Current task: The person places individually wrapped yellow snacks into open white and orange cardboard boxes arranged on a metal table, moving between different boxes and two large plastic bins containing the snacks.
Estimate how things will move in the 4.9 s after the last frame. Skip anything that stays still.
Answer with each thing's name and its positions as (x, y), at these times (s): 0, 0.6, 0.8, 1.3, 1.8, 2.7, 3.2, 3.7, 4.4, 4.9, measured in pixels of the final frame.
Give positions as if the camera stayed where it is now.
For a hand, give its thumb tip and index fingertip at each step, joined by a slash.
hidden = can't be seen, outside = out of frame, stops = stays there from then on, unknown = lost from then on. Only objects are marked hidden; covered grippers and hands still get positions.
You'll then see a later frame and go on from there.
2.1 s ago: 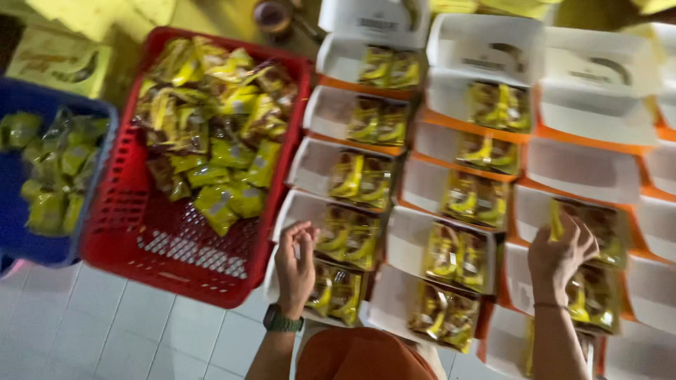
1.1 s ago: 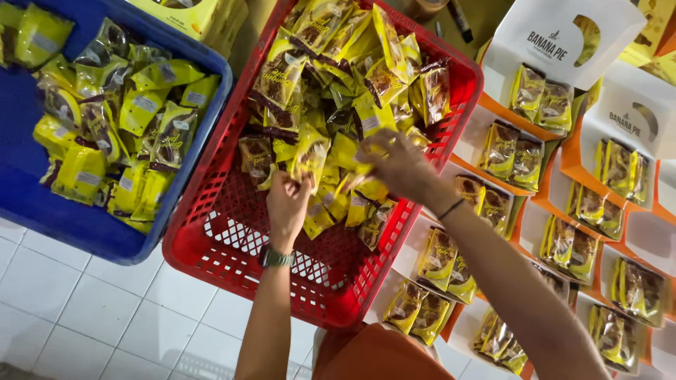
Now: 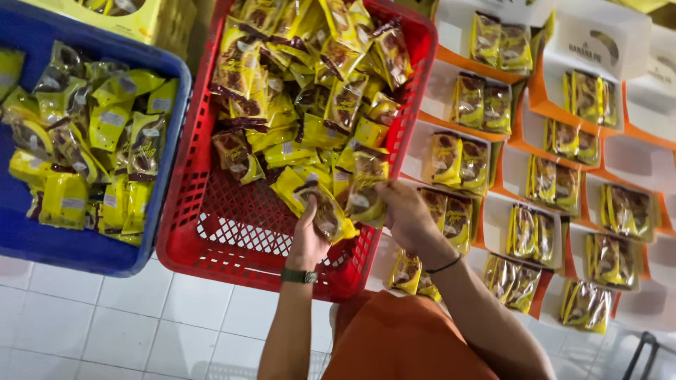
bunch of yellow snack packets: (367, 190) (365, 211) (384, 212) (482, 237) (479, 249) (438, 244) (561, 257) (661, 320) (631, 304) (658, 228)
bunch of yellow snack packets: hidden hidden hidden (340, 130) (353, 117) (410, 244) (516, 280) (551, 287) (601, 298) (651, 249)
left hand: (318, 196)/(335, 198) (324, 210)/(351, 209) (348, 211)/(372, 212) (360, 121)/(345, 118) (362, 114)/(348, 118) (418, 237)/(416, 246) (516, 291)/(515, 281) unknown
right hand: (375, 185)/(371, 193) (387, 237)/(376, 217) (406, 228)/(401, 208) (482, 245)/(486, 245) (479, 269)/(470, 262) (463, 261)/(452, 227) (585, 295)/(563, 260) outside/(675, 330) (665, 341)/(650, 307) outside/(669, 231)

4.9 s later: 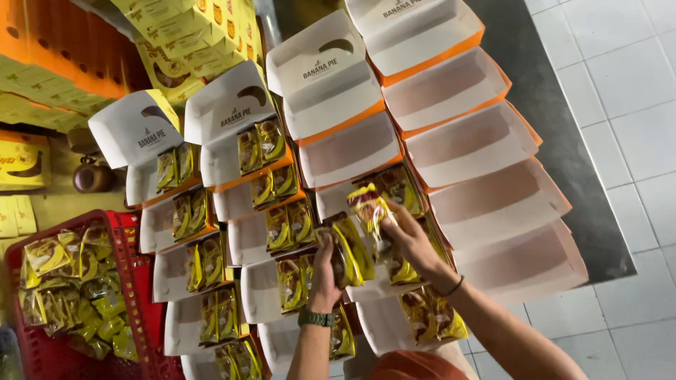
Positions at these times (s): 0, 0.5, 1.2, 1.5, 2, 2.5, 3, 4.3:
bunch of yellow snack packets: (372, 212) (364, 152) (377, 129) (378, 136) (387, 133) stops
bunch of yellow snack packets: (346, 251) (344, 167) (351, 141) (352, 148) (361, 143) stops
stack of yellow snack packets: hidden hidden hidden hidden hidden (29, 307) (52, 298) outside
left hand: (331, 228)/(343, 230) (350, 153)/(345, 175) (357, 151)/(343, 145) (338, 172)/(326, 161) (123, 363)/(123, 359) (41, 309)/(21, 308) (66, 305)/(53, 317) outside/(91, 375)
right hand: (385, 228)/(382, 209) (373, 157)/(381, 147) (367, 150)/(360, 132) (350, 163)/(344, 136) (324, 255)/(327, 243) (113, 351)/(104, 353) (35, 259)/(81, 250) outside/(92, 366)

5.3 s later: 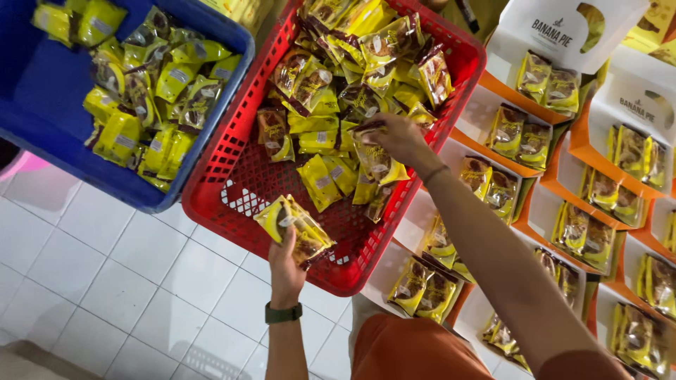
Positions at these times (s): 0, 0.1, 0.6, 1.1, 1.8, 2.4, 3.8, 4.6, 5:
stack of yellow snack packets: (296, 228) (298, 229) (319, 213) (437, 302) (602, 284) outside outside outside outside
stack of yellow snack packets: (378, 156) (372, 155) (371, 140) (500, 296) outside outside outside outside outside
left hand: (287, 236)/(289, 228) (295, 236)/(295, 229) (325, 224)/(308, 203) (451, 308)/(454, 279) (625, 290)/(608, 287) outside outside (528, 326)/(529, 327) (448, 314)/(440, 290)
right hand: (363, 151)/(365, 135) (356, 151)/(359, 128) (359, 162)/(377, 152) (492, 306)/(463, 269) (673, 330)/(653, 317) outside outside (499, 316)/(485, 313) (516, 329)/(504, 315)

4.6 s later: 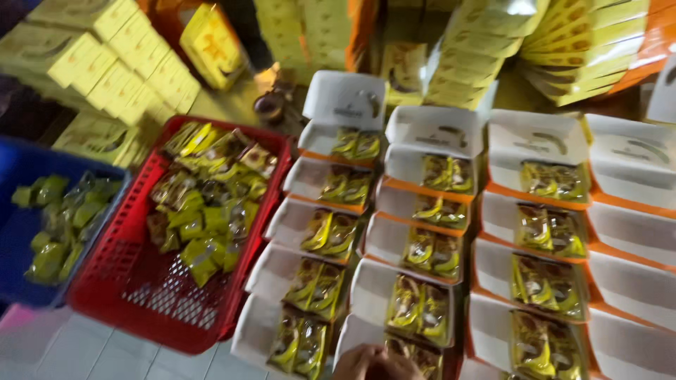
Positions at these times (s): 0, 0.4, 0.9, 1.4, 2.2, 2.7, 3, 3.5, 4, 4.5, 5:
bunch of yellow banana snack packets: hidden hidden hidden hidden (178, 159) (173, 206) (160, 238) (203, 281) (197, 284) (110, 265) (120, 274)
bunch of yellow banana snack packets: hidden hidden hidden hidden (238, 160) (212, 196) (225, 229) (242, 254) (225, 237) (196, 266) (195, 252)
left hand: (376, 354)/(385, 357) (238, 342)/(245, 324) (160, 297)/(172, 293) (181, 149)/(170, 145) (176, 168)/(178, 163) (172, 214)/(180, 212) (161, 242)/(165, 243) (189, 298)/(199, 271) (189, 306)/(188, 284) (108, 271)/(114, 265) (114, 280)/(128, 275)
right hand: (379, 358)/(375, 361) (335, 353)/(333, 343) (293, 299)/(289, 295) (203, 274)/(201, 274) (218, 171)/(238, 170) (192, 207)/(210, 210) (207, 251)/(232, 251) (221, 258)/(238, 268) (204, 247)/(228, 246) (172, 281)/(189, 281) (190, 261)/(204, 249)

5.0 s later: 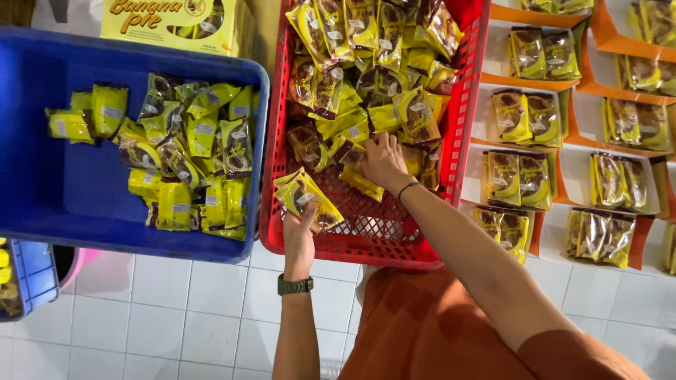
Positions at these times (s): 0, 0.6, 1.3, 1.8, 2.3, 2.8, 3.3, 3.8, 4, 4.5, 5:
bunch of yellow banana snack packets: (307, 201) (311, 197) (283, 237) (299, 213) (459, 227) (663, 374) outside outside outside outside outside
bunch of yellow banana snack packets: (357, 160) (362, 188) (356, 204) (349, 220) (522, 247) outside outside outside outside outside outside
left hand: (315, 209)/(306, 200) (319, 200)/(310, 194) (288, 245)/(279, 230) (292, 224)/(291, 211) (477, 251)/(450, 221) outside/(665, 368) outside outside outside outside outside
right hand: (359, 171)/(369, 155) (371, 204)/(365, 190) (335, 177)/(336, 158) (357, 236)/(357, 211) (513, 255)/(503, 251) outside/(666, 364) outside outside outside outside outside

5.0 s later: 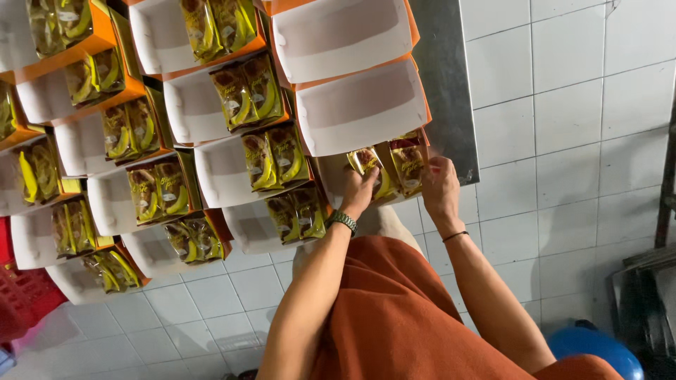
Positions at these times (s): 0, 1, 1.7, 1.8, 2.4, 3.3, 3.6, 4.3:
bunch of yellow banana snack packets: (371, 172) (381, 168) (359, 183) (361, 185) (382, 172) (366, 175) (349, 175) (378, 169)
bunch of yellow banana snack packets: (409, 164) (413, 157) (394, 163) (392, 165) (414, 163) (406, 161) (409, 161) (413, 161)
left hand: (380, 174)/(366, 174) (377, 171)/(370, 177) (359, 175)/(355, 178) (362, 176)/(361, 180) (374, 167)/(354, 164) (361, 175)/(355, 181) (340, 187)/(327, 183) (370, 182)/(356, 175)
right hand: (425, 174)/(432, 167) (413, 180)/(427, 173) (387, 190)/(396, 179) (380, 192)/(405, 173) (417, 170)/(432, 168) (405, 177)/(409, 175) (381, 177)/(391, 178) (391, 179)/(395, 176)

